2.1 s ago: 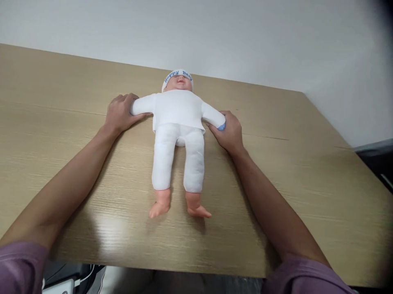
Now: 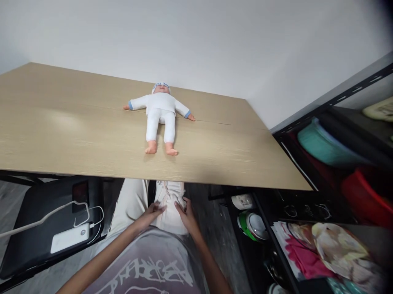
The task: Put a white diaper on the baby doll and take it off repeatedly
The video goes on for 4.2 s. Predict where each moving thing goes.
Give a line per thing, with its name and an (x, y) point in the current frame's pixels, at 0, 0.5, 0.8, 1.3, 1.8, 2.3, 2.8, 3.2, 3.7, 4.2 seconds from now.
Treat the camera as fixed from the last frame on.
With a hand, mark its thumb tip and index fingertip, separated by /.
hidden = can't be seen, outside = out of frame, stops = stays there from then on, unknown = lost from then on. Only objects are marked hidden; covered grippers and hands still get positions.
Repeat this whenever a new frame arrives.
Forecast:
white disposable diaper: (170, 207) (168, 236) (160, 207) (159, 202) (159, 181) (158, 180) (159, 184) (161, 144) (160, 138) (158, 134)
left hand: (167, 208)/(164, 206) (164, 251)/(162, 216) (158, 211)/(152, 191) (156, 202)/(154, 196) (145, 152)/(152, 149) (160, 144)/(173, 148) (176, 118)/(183, 110) (175, 101)/(181, 93) (173, 111)/(176, 103) (158, 133)/(161, 127)
right hand: (177, 202)/(181, 198) (171, 237)/(176, 212) (162, 207)/(169, 194) (154, 181)/(157, 160) (147, 176)/(151, 157) (147, 176)/(151, 158) (150, 159)/(150, 146) (151, 129)/(153, 120) (162, 125)/(162, 123) (172, 135)/(168, 128)

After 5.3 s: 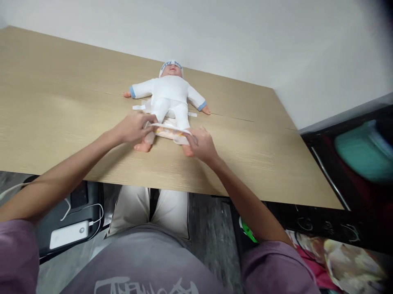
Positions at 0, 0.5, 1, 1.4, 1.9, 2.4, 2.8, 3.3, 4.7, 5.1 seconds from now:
baby doll in white outfit: (170, 96) (170, 96) (172, 109) (171, 106) stops
white disposable diaper: (167, 127) (170, 103) (172, 120) (171, 123) (170, 125) (169, 123) (170, 121) (167, 123) stops
left hand: (156, 127)/(156, 127) (164, 84)/(157, 91) unknown
right hand: (185, 134)/(181, 135) (180, 86)/(180, 95) (188, 105)/(187, 112) (196, 124)/(200, 127) (199, 121)/(203, 131) (183, 108)/(184, 112) (190, 121)/(182, 111) (159, 103)/(159, 90) (160, 104)/(158, 96) (170, 106)/(162, 92)

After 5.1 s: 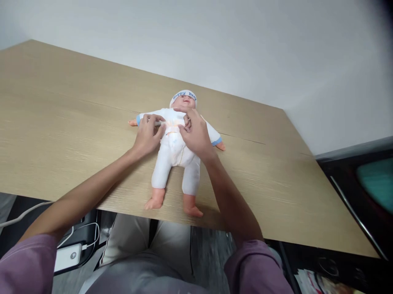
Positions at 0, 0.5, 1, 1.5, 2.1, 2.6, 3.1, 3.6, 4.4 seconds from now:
baby doll in white outfit: (180, 134) (180, 134) (180, 134) (180, 134) (180, 134) (180, 134) (180, 134) (179, 125) outside
white disposable diaper: (177, 145) (180, 144) (181, 136) (180, 137) (181, 140) (181, 140) (182, 141) (177, 138) outside
left hand: (167, 125)/(165, 124) (171, 168)/(165, 166) (174, 151)/(166, 152) (173, 152)/(165, 145) (174, 154)/(169, 151) (176, 152)/(170, 151) (174, 151)/(169, 144) (157, 120)/(151, 104) outside
right hand: (182, 127)/(174, 113) (186, 176)/(185, 174) (178, 153)/(179, 152) (178, 155)/(186, 149) (184, 152)/(186, 154) (183, 152)/(185, 158) (188, 156)/(189, 152) (201, 128)/(210, 120) (210, 269)/(195, 253)

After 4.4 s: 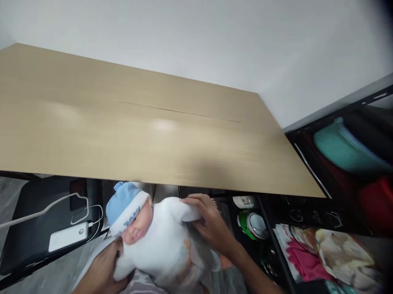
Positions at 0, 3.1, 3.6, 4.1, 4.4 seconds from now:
baby doll in white outfit: (169, 249) (153, 252) (151, 248) (152, 248) (151, 252)
white disposable diaper: (187, 261) (174, 210) (169, 197) stops
left hand: (127, 271)/(126, 256) (186, 278)/(186, 255) (186, 275)/(186, 252) (185, 277)/(186, 252) (190, 286)/(188, 256)
right hand: (193, 211)/(180, 200) (164, 202)/(170, 189) (168, 191)/(169, 183) (188, 196)/(186, 190) (172, 212)/(168, 197)

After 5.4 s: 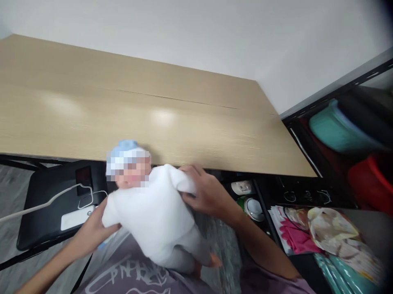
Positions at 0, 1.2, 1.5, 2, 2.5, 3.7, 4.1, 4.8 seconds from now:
baby doll in white outfit: (158, 220) (166, 120) (168, 107) (168, 96) (166, 93) (166, 88) stops
white disposable diaper: (169, 175) (169, 175) (169, 175) (169, 175) (169, 175) (172, 207) (164, 183) (165, 180)
left hand: (125, 217)/(123, 195) (146, 105)/(138, 102) (150, 93)/(141, 90) (147, 91)/(138, 83) (143, 94)/(133, 85) unknown
right hand: (184, 190)/(177, 175) (185, 112)/(191, 113) (185, 100)/(192, 100) (188, 98)/(194, 94) (192, 104)/(201, 90) (178, 204)/(178, 195) (168, 184)/(167, 179) (153, 159)/(156, 141)

